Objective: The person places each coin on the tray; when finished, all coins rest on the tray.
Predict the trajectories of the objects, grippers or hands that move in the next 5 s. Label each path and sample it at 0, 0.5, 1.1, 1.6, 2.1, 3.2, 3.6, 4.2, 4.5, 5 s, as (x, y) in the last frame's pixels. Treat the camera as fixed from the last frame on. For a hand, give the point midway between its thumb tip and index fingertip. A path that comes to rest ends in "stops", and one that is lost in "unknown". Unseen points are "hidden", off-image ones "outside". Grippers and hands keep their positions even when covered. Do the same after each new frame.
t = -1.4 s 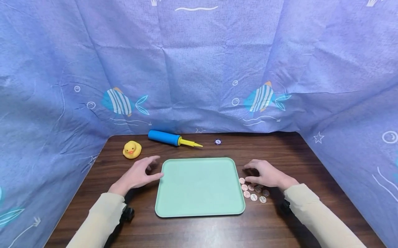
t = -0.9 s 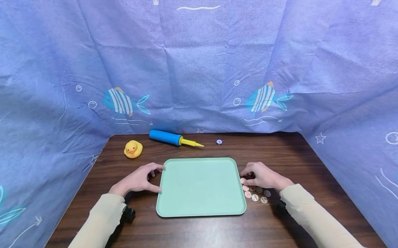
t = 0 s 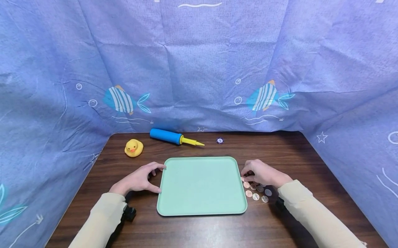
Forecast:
copper coin: (243, 178) (244, 177) (240, 170) (215, 169) (199, 171) (191, 171) stops
right hand: (243, 181) (245, 178) (239, 171) (215, 169) (199, 171) (193, 172) (207, 173) (233, 172) (243, 176) (245, 185)

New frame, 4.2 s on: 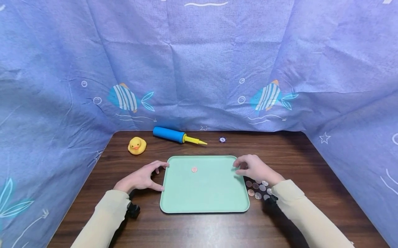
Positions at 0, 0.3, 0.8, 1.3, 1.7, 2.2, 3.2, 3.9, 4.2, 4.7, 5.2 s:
copper coin: (249, 183) (249, 183) (248, 183) (247, 182) (247, 181) (248, 179) (240, 167) (216, 170) (207, 171) (203, 171) (202, 169)
right hand: (236, 171) (246, 175) (248, 184) (248, 183) (249, 183) (250, 182) (239, 168) (216, 171) (208, 172) (203, 172) (202, 171)

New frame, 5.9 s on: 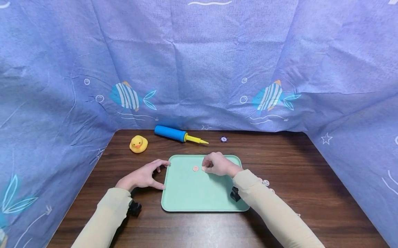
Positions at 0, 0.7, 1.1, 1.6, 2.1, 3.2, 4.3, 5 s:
copper coin: (260, 180) (260, 180) (260, 180) (260, 180) (257, 179) (256, 176) (240, 169) (222, 169)
right hand: (204, 170) (221, 166) (238, 167) (256, 179) (258, 180) (256, 177) (240, 172) (223, 171)

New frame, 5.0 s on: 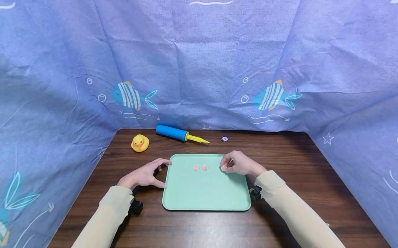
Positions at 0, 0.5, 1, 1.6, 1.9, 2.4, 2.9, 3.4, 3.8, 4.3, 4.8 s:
copper coin: (223, 168) (218, 169) stops
right hand: (224, 170) (218, 170) (215, 169) (215, 169) (214, 169) (226, 167) (239, 167) (255, 181) stops

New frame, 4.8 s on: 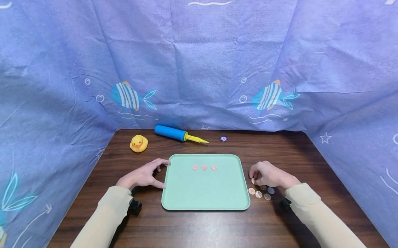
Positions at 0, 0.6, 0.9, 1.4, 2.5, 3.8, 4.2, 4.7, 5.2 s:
copper coin: (254, 180) (252, 177) (247, 171) (230, 170) (202, 178) (195, 176) stops
right hand: (254, 182) (253, 178) (248, 173) (231, 172) (202, 179) (195, 178) (195, 178) (201, 176) (227, 172)

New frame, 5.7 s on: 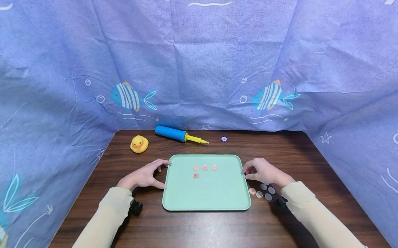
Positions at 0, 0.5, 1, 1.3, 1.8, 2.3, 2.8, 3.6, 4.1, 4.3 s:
copper coin: (252, 191) (251, 190) (251, 188) (250, 187) (250, 186) (251, 185) (252, 178) (224, 175) (212, 178) (210, 178)
right hand: (246, 177) (252, 191) (252, 190) (253, 188) (253, 188) (253, 187) (252, 180) (223, 178) (212, 181) (209, 181)

